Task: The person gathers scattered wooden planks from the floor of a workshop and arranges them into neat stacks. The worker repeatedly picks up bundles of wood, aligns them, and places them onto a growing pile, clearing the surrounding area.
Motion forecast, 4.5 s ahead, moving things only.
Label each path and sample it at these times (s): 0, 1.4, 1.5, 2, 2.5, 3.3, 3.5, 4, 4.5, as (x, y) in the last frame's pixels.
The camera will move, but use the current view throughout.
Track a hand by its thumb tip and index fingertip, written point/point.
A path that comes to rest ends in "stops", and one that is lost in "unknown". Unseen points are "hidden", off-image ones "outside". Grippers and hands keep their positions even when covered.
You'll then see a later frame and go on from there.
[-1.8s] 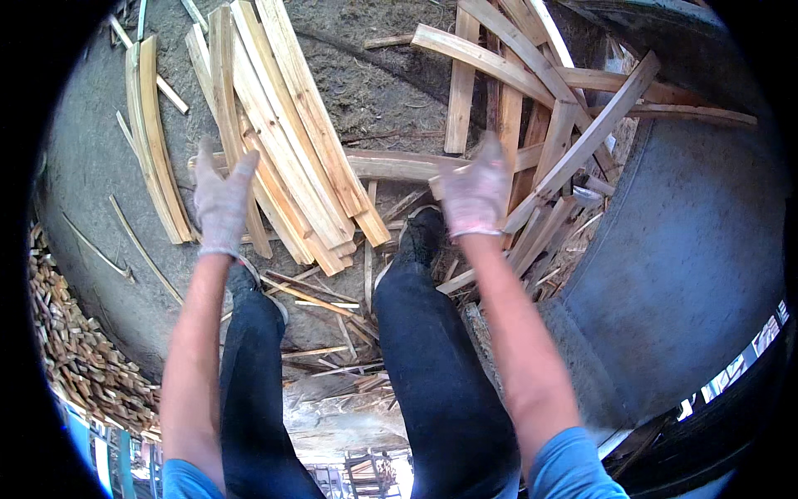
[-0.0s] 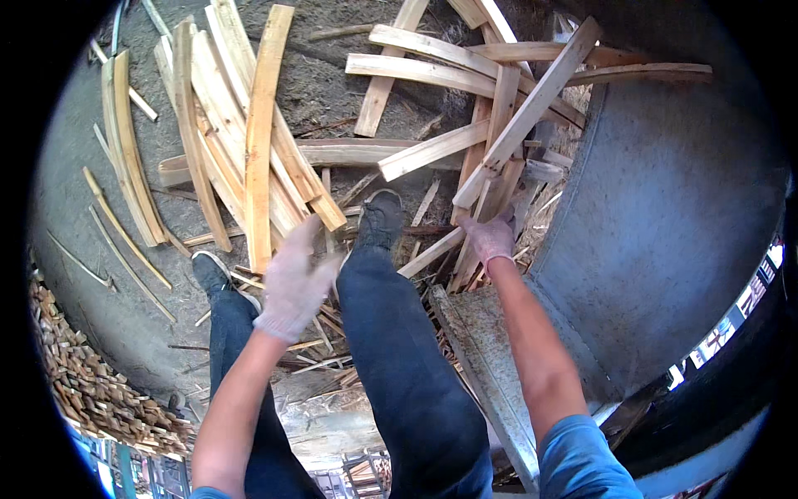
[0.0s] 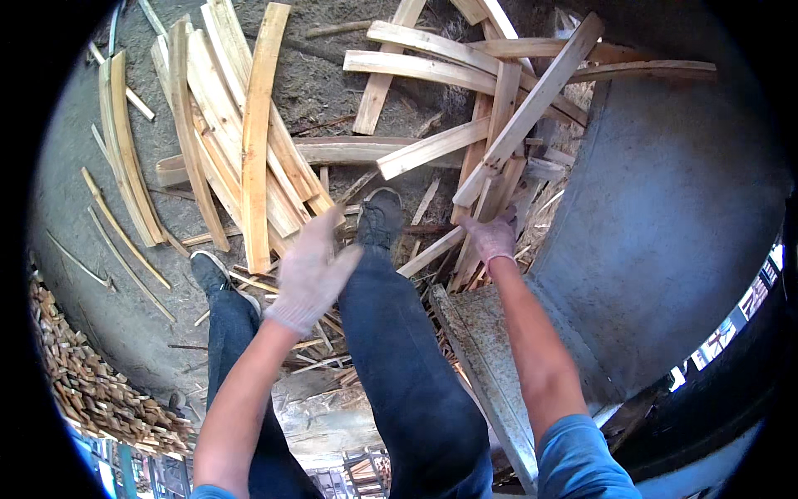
long pale plank: (532, 109) (511, 102) (512, 107) (491, 140) (368, 200) (309, 134) stops
cream plank: (443, 143) (443, 143) (443, 143) (443, 183) (348, 221) (228, 76) stops
orange-tan plank: (504, 110) (489, 100) (473, 110) (454, 138) (307, 243) (408, 62) (410, 85) (362, 95) (341, 92)
pair of long pale planks: (455, 62) (455, 62) (455, 62) (455, 62) (455, 62) (455, 62) (455, 62) (406, 122) (300, 138)
pale plank with dark edge: (436, 249) (436, 249) (436, 249) (436, 249) (436, 249) (436, 249) (436, 249) (436, 249) (437, 187)
left hand: (349, 247)/(329, 208) (357, 176)/(324, 124) (403, 188)/(375, 138) (428, 200)/(408, 202) (325, 315)/(316, 306) (242, 208)/(207, 181) (278, 211)/(249, 176) (432, 189)/(404, 178) (303, 238)/(278, 206)
right hand: (462, 218)/(513, 208) (475, 127)/(497, 121) (473, 140)/(488, 135) (459, 172)/(460, 173) (339, 261)/(365, 215) (380, 165)/(409, 126) (494, 113)/(509, 86) (441, 200)/(448, 177) (420, 195)/(430, 196)

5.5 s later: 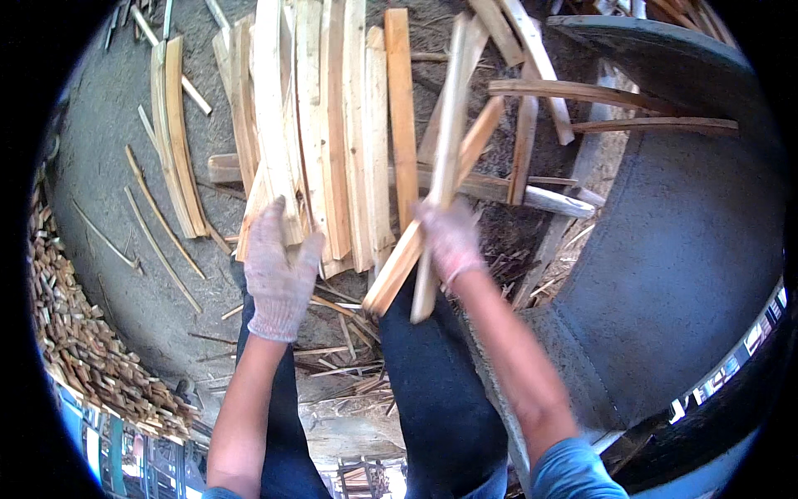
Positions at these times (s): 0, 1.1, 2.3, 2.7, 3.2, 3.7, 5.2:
reddish-orange plank: (430, 212) (326, 134) (326, 134) (326, 134) (326, 134) (326, 134) hidden
pale plank with dark edge: (445, 162) (461, 213) (306, 118) (317, 101) (324, 81) stops
knotty tan plank: (580, 92) (580, 92) (539, 102) (383, 152) (367, 135) (367, 135) hidden
flat beige plank: (439, 112) (439, 112) (439, 112) (439, 112) (470, 81) (379, 145) (379, 145)
orange plank with white edge: (544, 69) (544, 69) (544, 69) (544, 69) (544, 69) (544, 69) (473, 146)
left hand: (323, 238)/(284, 200) (389, 259)/(375, 242) (295, 221)/(272, 183) (322, 188)/(256, 144) (343, 175)/(277, 126) (337, 170)/(270, 122) (337, 153)/(275, 107)
right hand: (419, 207)/(432, 208) (436, 258)/(426, 246) (524, 104)/(521, 112) (388, 223)/(397, 208) (464, 94)/(482, 96) (415, 174)/(446, 151) (449, 163)/(462, 166)

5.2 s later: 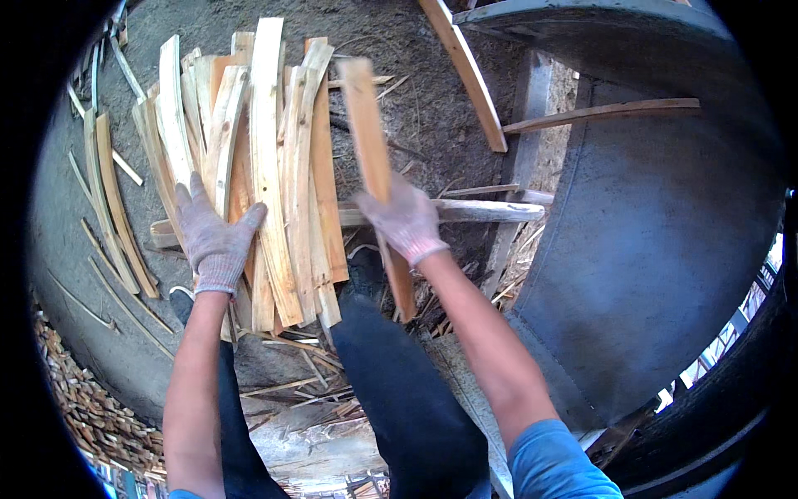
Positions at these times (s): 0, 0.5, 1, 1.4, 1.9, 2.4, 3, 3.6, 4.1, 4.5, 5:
large bundle of pale planks: (249, 181) (249, 181) (249, 181) (249, 181) (261, 191) (260, 194) (259, 212) (262, 242) (235, 279) (137, 351) (117, 429)
thin brown plank: (601, 112) (601, 112) (441, 64) (442, 91) (364, 164) hidden hidden hidden hidden hidden hidden
orange plank with white edge: (378, 181) (321, 154) (321, 154) (321, 154) hidden hidden hidden hidden hidden hidden hidden
wide brown plank: (468, 72) (468, 72) (426, 51) (419, 77) (366, 178) hidden hidden hidden hidden hidden hidden
left hand: (254, 208)/(190, 176) (251, 207)/(189, 175) (252, 212)/(188, 179) (260, 212)/(189, 180) (168, 187)/(155, 197) (191, 183)/(205, 185) (173, 185)/(208, 177) (182, 270)/(216, 255) (175, 363)/(200, 353) (114, 455)/(126, 399) outside/(145, 465)
right hand: (361, 199)/(381, 195) (559, 110)/(566, 121) (441, 114)/(467, 96) (437, 139)/(457, 128) (383, 133)/(372, 145) (353, 143)/(339, 151) (326, 163)/(318, 166) (295, 209)/(293, 207) (255, 256)/(263, 241) (103, 309)/(129, 274) (83, 414)/(93, 372)

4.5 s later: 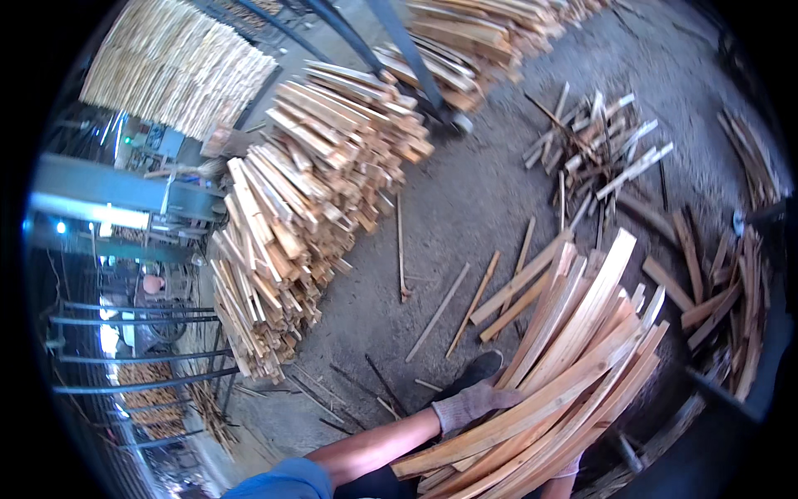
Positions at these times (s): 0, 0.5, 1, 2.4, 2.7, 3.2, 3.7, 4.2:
large bundle of pale planks: (561, 380) (484, 400) (360, 401) (222, 337) (225, 333) (228, 326) (226, 324) (232, 328)
left hand: (523, 395)/(517, 381) (434, 424)/(451, 404) (340, 419)/(365, 416) (225, 333)/(222, 342) stops
right hand: (593, 363)/(583, 357) (543, 367)/(536, 356) (417, 375)/(426, 364) (261, 356)/(252, 340) (267, 347)/(273, 332) (267, 355)/(281, 347) (265, 350)/(278, 348) (281, 366)/(280, 375)

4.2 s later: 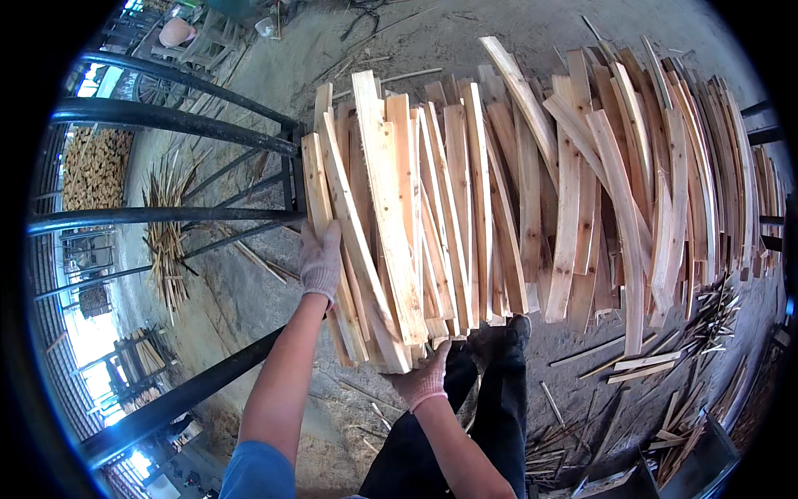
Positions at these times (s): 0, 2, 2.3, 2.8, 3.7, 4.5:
large bundle of pale planks: (387, 231) (412, 230) (412, 230) (412, 230) hidden hidden
left hand: (336, 221)/(309, 220) (467, 383)/(462, 365) (559, 377)/(547, 355) (531, 364)/(532, 353) (629, 392)/(632, 363) (637, 374)/(637, 353)
right hand: (453, 339)/(410, 330) (523, 469)/(521, 462) (490, 468)/(487, 462) (543, 474)/(537, 468) (585, 479)/(575, 478) (591, 479)/(581, 479)

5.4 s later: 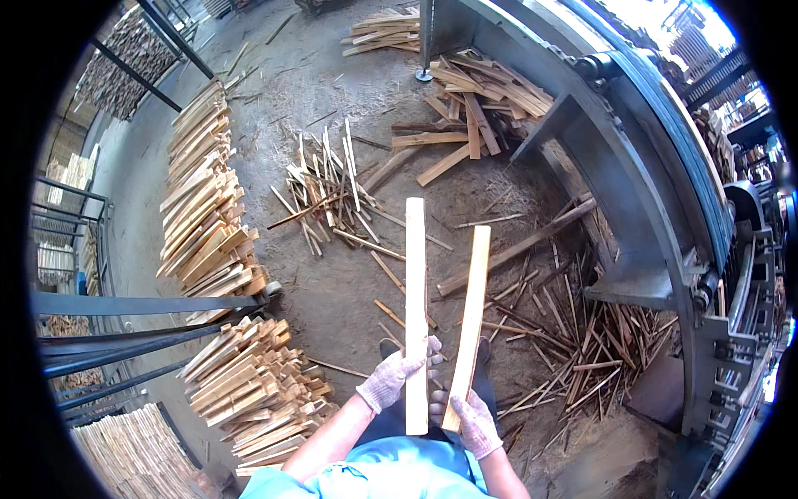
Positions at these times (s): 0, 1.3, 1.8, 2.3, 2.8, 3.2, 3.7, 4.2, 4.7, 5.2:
pair of narrow planks: (443, 322) (613, 342) hidden hidden hidden hidden hidden hidden hidden hidden
bundle of golden-brown planks: (493, 87) (493, 87) (493, 87) (493, 87) (493, 87) (493, 87) (493, 87) (493, 87) (493, 87) (524, 101)
left hand: (424, 358)/(435, 343) (542, 374)/(546, 345) (392, 320)/(401, 300) (363, 391)/(348, 388) (361, 317)/(351, 320) (322, 241)/(317, 247) (382, 288)/(376, 296) (387, 193)/(375, 209) (465, 138)/(453, 152) (535, 104)/(523, 123)
right hand: (455, 397)/(448, 387) (562, 447)/(588, 422) unknown

